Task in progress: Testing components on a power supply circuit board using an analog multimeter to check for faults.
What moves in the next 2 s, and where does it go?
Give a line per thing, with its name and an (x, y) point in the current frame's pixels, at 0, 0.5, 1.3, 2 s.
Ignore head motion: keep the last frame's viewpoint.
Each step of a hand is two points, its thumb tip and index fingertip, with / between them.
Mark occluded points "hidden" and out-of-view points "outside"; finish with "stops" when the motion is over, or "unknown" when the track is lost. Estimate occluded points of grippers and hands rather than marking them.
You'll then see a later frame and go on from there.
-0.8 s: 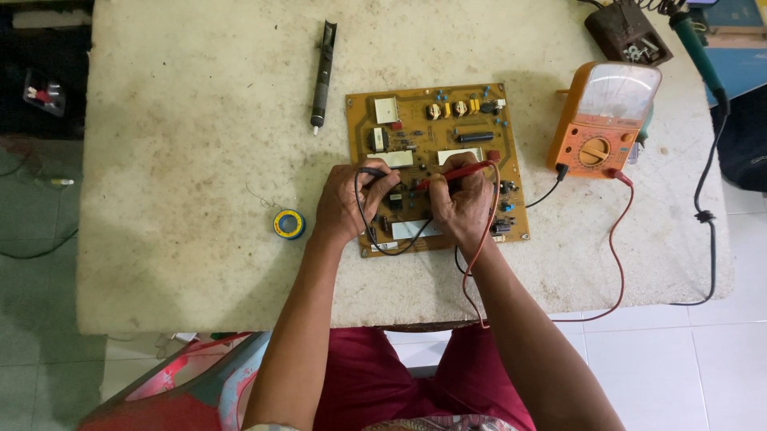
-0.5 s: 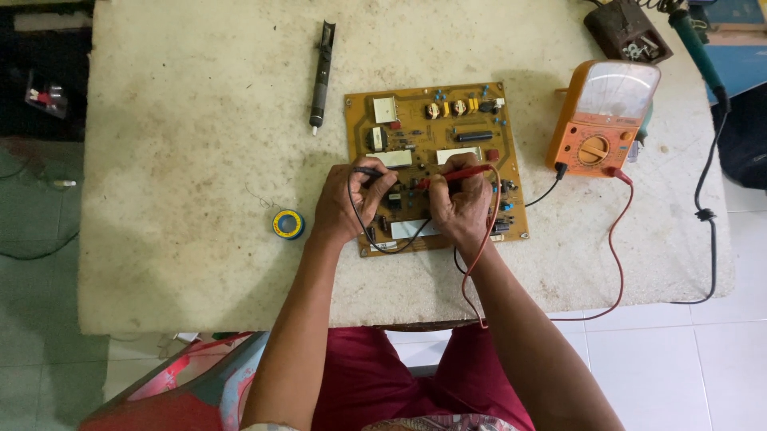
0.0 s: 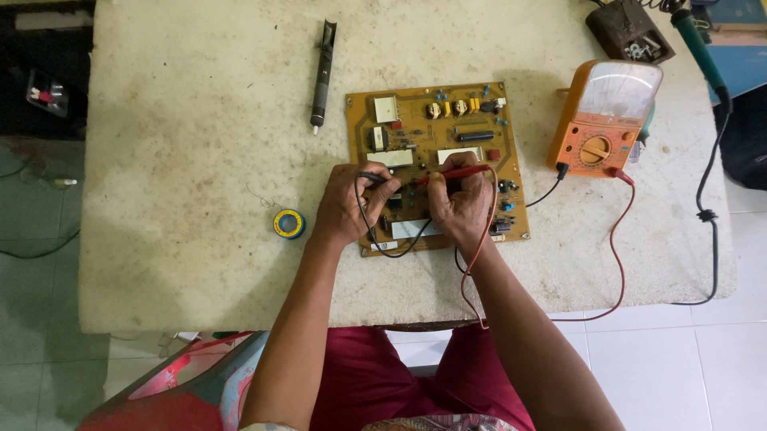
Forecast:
red multimeter probe: (457, 174) (456, 172) (509, 177) (542, 191)
right hand: (436, 175)/(443, 171) (436, 173)/(442, 170) (480, 163)/(491, 163) (525, 179)/(532, 181)

